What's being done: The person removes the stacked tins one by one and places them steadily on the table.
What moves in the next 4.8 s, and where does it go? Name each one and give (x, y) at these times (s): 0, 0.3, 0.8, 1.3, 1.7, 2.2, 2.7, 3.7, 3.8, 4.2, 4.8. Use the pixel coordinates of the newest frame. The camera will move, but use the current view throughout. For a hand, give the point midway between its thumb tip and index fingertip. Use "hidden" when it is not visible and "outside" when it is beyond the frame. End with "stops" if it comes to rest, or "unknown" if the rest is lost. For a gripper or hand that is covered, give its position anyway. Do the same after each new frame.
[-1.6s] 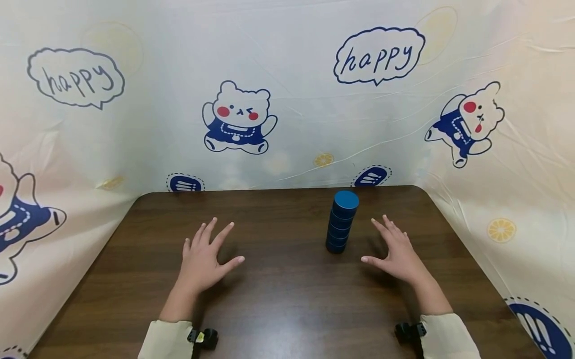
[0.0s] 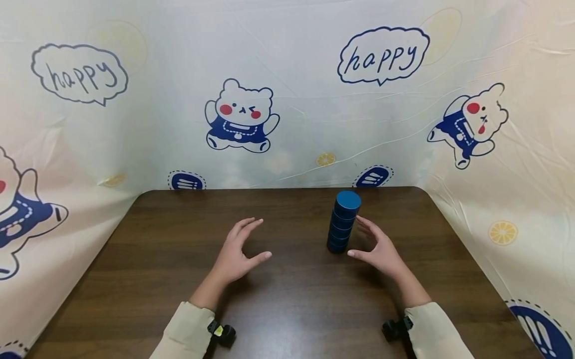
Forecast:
left hand: (258, 237) (264, 238) (273, 236) (279, 237) (285, 235) (295, 231) (301, 223) (324, 208) (326, 208) (335, 206) (341, 202)

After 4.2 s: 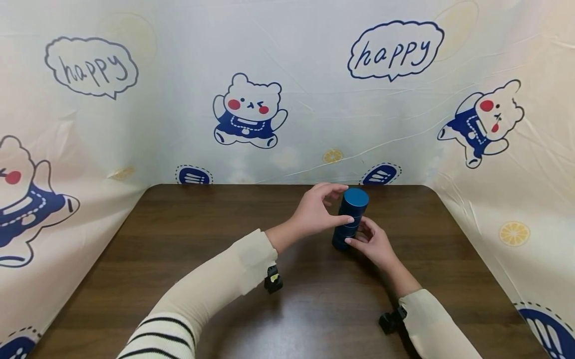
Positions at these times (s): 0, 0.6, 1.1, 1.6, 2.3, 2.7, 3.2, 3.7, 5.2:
round blue metal tin: (355, 202) (355, 202) (354, 201) (349, 198) (334, 199) (324, 202) (316, 202) (312, 203) (306, 218)
left hand: (343, 203) (349, 200) (346, 199) (342, 197) (326, 199) (317, 201) (308, 202) (304, 203) (297, 219)

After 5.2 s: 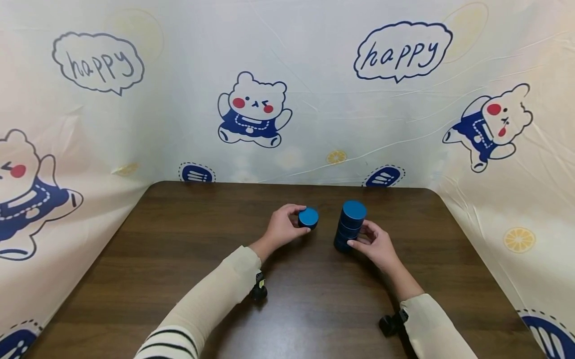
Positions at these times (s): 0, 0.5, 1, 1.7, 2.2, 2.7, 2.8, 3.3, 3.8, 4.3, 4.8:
left hand: (300, 220) (298, 224) (300, 226) (300, 221) (304, 217) (311, 215) (312, 214) (319, 213) (326, 214) (332, 212) (339, 213)

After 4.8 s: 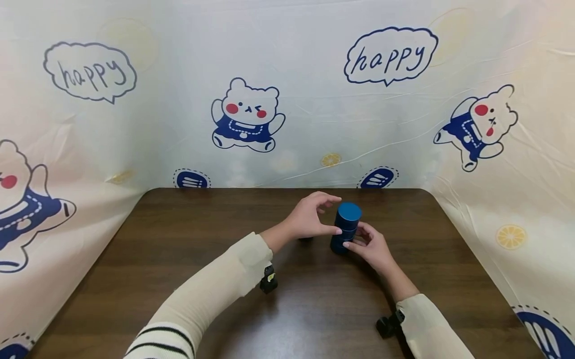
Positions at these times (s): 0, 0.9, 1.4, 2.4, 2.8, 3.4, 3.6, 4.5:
round blue metal tin: (349, 216) (348, 215) (348, 216) (339, 216) (332, 216) (320, 214) (316, 213) (304, 222)
left hand: (334, 215) (341, 215) (342, 215) (333, 215) (326, 215) (314, 213) (311, 212) (298, 222)

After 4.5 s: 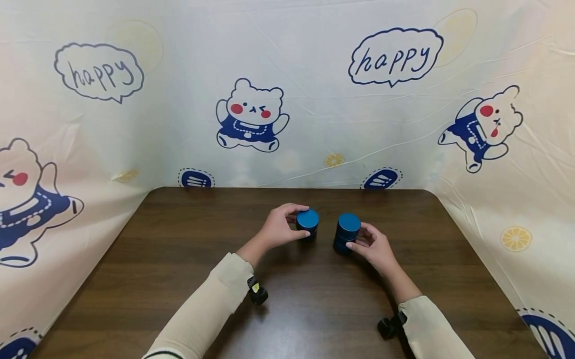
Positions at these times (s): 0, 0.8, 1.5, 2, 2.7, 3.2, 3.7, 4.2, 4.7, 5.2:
round blue metal tin: (307, 221) (297, 225) (289, 223) (282, 224) (280, 228) stops
left hand: (301, 222) (290, 224) (281, 222) (276, 224) (272, 228) (271, 229) (271, 229) (270, 227) (270, 222) (279, 219)

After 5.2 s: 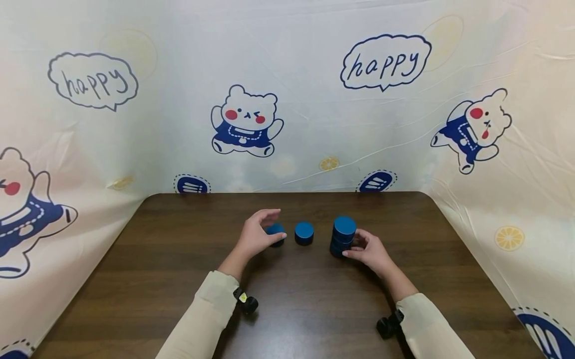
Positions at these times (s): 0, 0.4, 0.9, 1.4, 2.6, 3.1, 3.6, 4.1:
left hand: (275, 223) (286, 226) (297, 227) (310, 229) (328, 226) (335, 226) stops

